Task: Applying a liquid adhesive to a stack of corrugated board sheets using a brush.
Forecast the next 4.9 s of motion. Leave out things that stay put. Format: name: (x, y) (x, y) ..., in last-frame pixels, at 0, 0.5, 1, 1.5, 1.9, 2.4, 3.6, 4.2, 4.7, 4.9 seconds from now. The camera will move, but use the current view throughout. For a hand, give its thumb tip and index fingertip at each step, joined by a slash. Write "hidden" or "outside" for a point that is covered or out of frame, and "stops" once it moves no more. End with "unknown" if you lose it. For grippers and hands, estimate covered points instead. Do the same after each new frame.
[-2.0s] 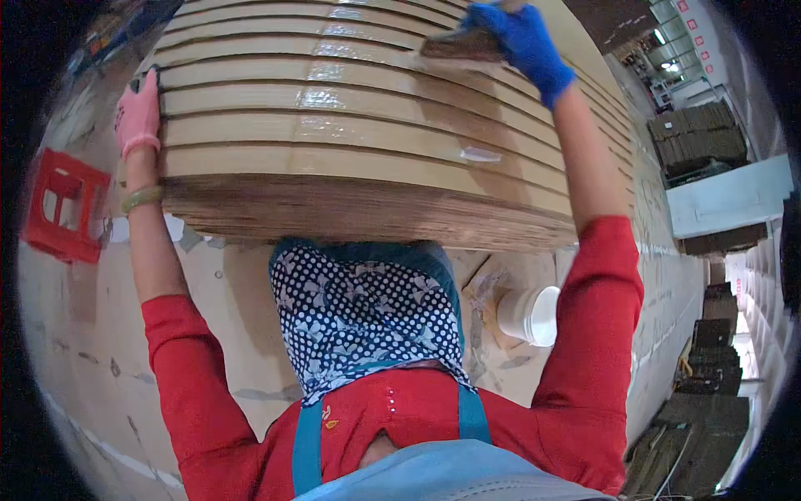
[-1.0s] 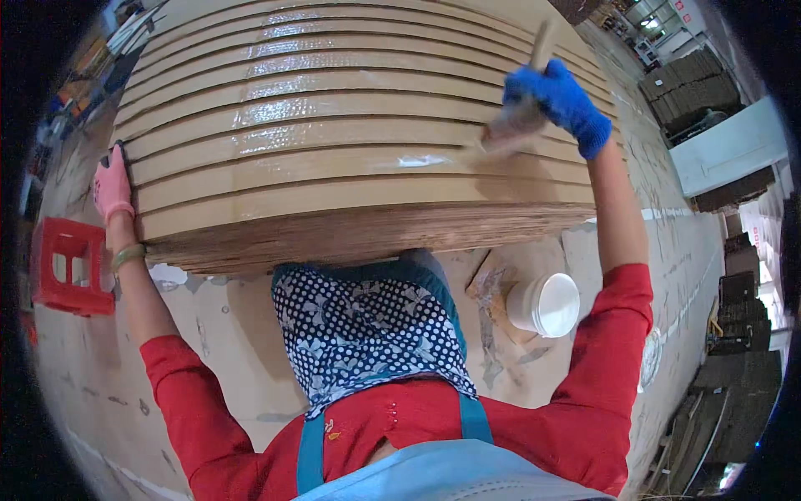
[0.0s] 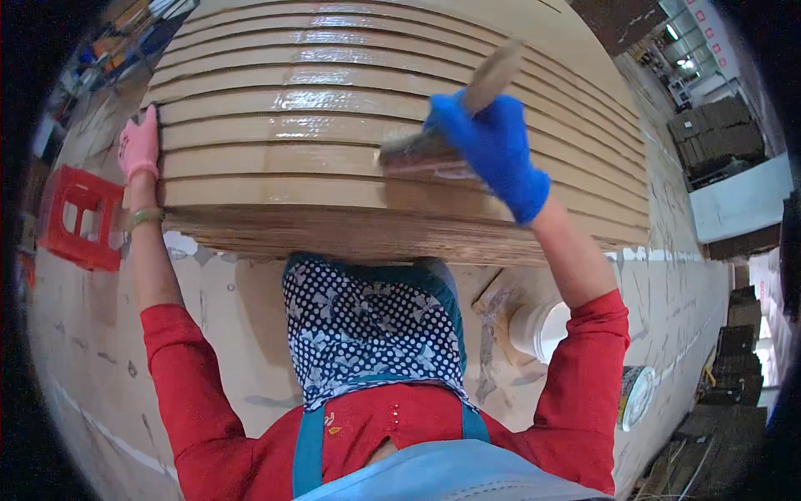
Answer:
wide wooden-handled brush: (444, 135) (449, 75) (358, 114) (309, 224) (330, 184) (473, 178) (579, 101) (588, 113) (584, 107) (577, 131)
left hand: (152, 106)/(136, 119) (155, 103)/(140, 117) (158, 104)/(139, 117) (159, 105)/(146, 118) (171, 109)/(154, 108) (153, 105)/(139, 115) (142, 108)/(127, 125) stops
right hand: (441, 101)/(448, 114) (453, 46)/(455, 67) (352, 85)/(360, 100) (308, 202)/(324, 209) (331, 173)/(340, 179) (473, 178)/(470, 174) (600, 97)/(591, 98) (607, 109)/(601, 108) (608, 101)/(599, 103) (586, 112)/(577, 116)

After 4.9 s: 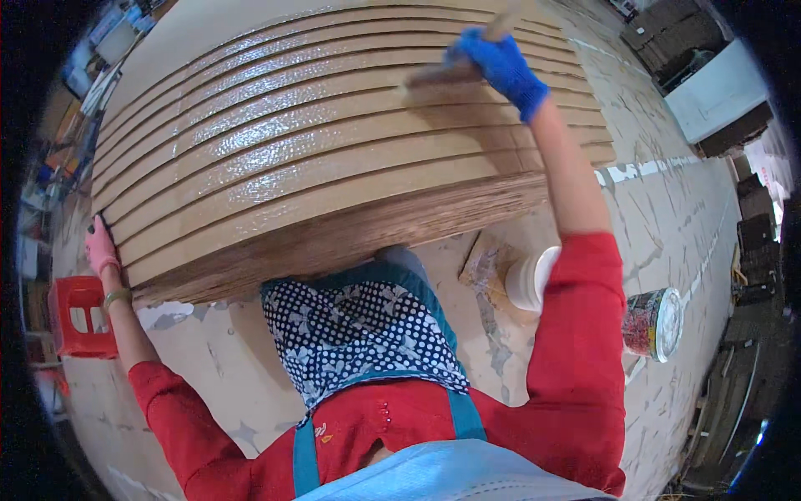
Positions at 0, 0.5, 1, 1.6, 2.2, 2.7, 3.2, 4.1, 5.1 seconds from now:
wide wooden-handled brush: (457, 65) (430, 49) (285, 54) (503, 108) (529, 171) (516, 223) (346, 256) (197, 193) (454, 195)
right hand: (457, 41)/(450, 50) (445, 33)/(444, 42) (294, 28)/(295, 27) (515, 73)/(508, 81) (553, 142)/(539, 146) (541, 199)/(529, 199) (350, 258)/(341, 258) (210, 183)/(206, 184) (465, 186)/(467, 185)

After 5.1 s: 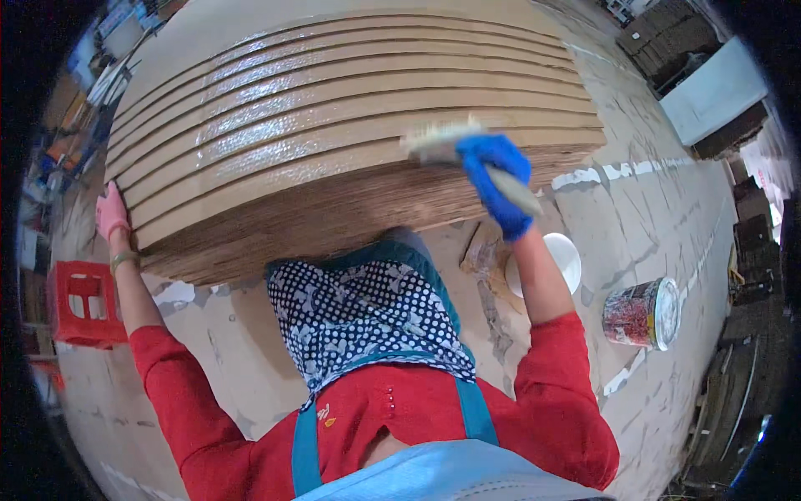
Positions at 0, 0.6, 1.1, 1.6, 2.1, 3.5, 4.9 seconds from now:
wide wooden-handled brush: (463, 155) (467, 36) (510, 229) (478, 262) stops
fanned bunch of corrugated board sheets: (335, 81) (335, 81) (335, 81) (335, 81) (335, 81) (347, 79) (316, 87)
left hand: (112, 179)/(102, 194) (109, 182)/(99, 201) (106, 187)/(99, 196) (104, 239)/(103, 250) (103, 224)/(100, 240) (97, 219)/(92, 224) (106, 227)/(102, 239)
right hand: (472, 152)/(473, 150) (478, 19)/(474, 26) (522, 218)/(515, 217) (486, 268)/(485, 267) (558, 190)/(551, 188) (601, 115)/(604, 121) (596, 122)/(605, 139)

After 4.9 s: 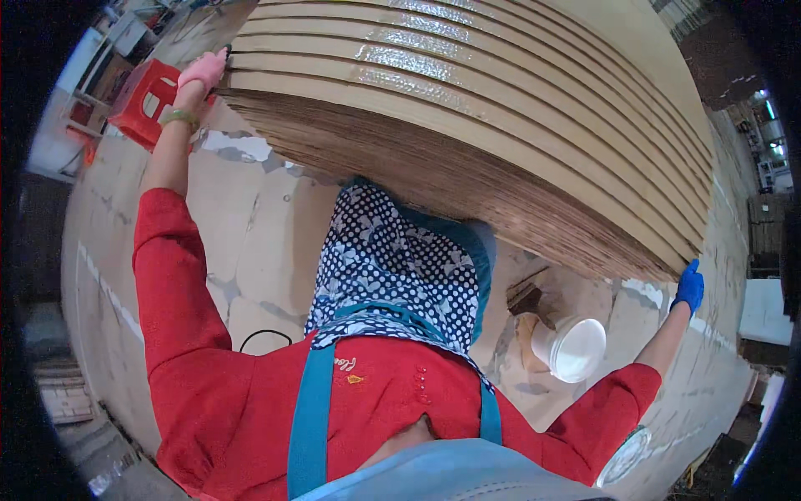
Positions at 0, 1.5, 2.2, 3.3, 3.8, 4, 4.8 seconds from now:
fanned bunch of corrugated board sheets: (488, 56) (528, 82) (500, 80) (479, 52) (490, 46) (505, 63) (533, 83)
left hand: (227, 55)/(215, 63) (237, 55)/(228, 51) (225, 48)/(214, 55) (214, 52)/(196, 67) (215, 69)/(215, 75) (205, 66)/(209, 56) (228, 55)/(231, 49)
right hand: (694, 259)/(690, 277) (701, 248)/(698, 256) (705, 234)/(696, 247) (694, 254)/(690, 270) (685, 256)/(688, 261) (684, 258)/(681, 265) (696, 252)/(698, 254)

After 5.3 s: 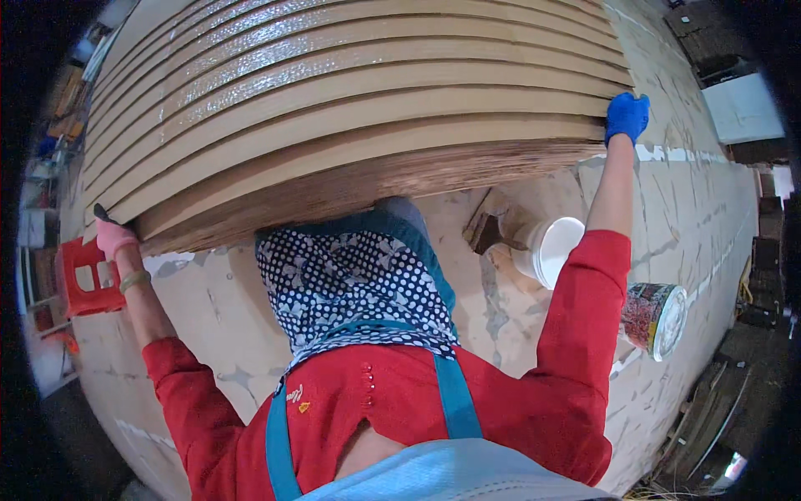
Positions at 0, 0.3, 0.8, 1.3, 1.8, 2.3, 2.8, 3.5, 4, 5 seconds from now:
fanned bunch of corrugated board sheets: (344, 44) (349, 43) (405, 51) (384, 38) (373, 37) (372, 24) (425, 38) (424, 31) (415, 48) (367, 50)
left hand: (102, 207)/(109, 218) (113, 198)/(109, 207) (184, 111)/(177, 117) (186, 88)/(172, 101) (170, 99)/(162, 116) (155, 104)/(144, 123) (147, 133)/(148, 131) (121, 158)/(112, 163) (144, 145)/(131, 152) (142, 136)/(137, 155)
right hand: (629, 96)/(636, 98) (626, 98)/(631, 95) (643, 150)/(649, 147) (652, 147)/(662, 144) (649, 145)/(650, 150) (651, 141)/(648, 156) (637, 124)/(637, 132) (671, 134)/(672, 136) (663, 137)/(658, 141) (652, 155)/(653, 156)

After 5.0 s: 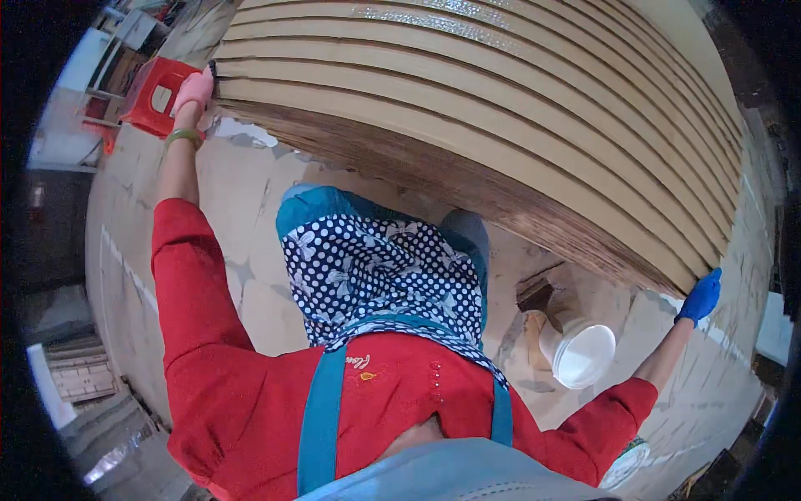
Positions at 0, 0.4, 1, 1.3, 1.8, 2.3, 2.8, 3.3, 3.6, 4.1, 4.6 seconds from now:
fanned bunch of corrugated board sheets: (501, 60) (506, 47) (586, 86) (595, 78) (561, 89) (517, 77) (509, 52) (516, 53) (526, 58) (578, 70) (547, 66)
left hand: (210, 63)/(202, 80) (184, 63)/(195, 63) (170, 89)/(172, 73) (167, 97)/(162, 87) (206, 77)/(197, 70) (214, 53)/(211, 57) (237, 29)/(227, 41) (232, 33)/(220, 46) (218, 52)/(211, 66) (202, 53)/(197, 52) (191, 70)/(192, 62)
right hand: (713, 272)/(713, 270) (713, 273)/(712, 275) (725, 283)/(723, 277) (738, 286)/(738, 284) (723, 265)/(719, 265) (718, 277)/(719, 270) (721, 265)/(717, 275) (723, 270)/(716, 277) (715, 281)/(715, 283) (719, 282)/(706, 294) (723, 287)/(709, 297)

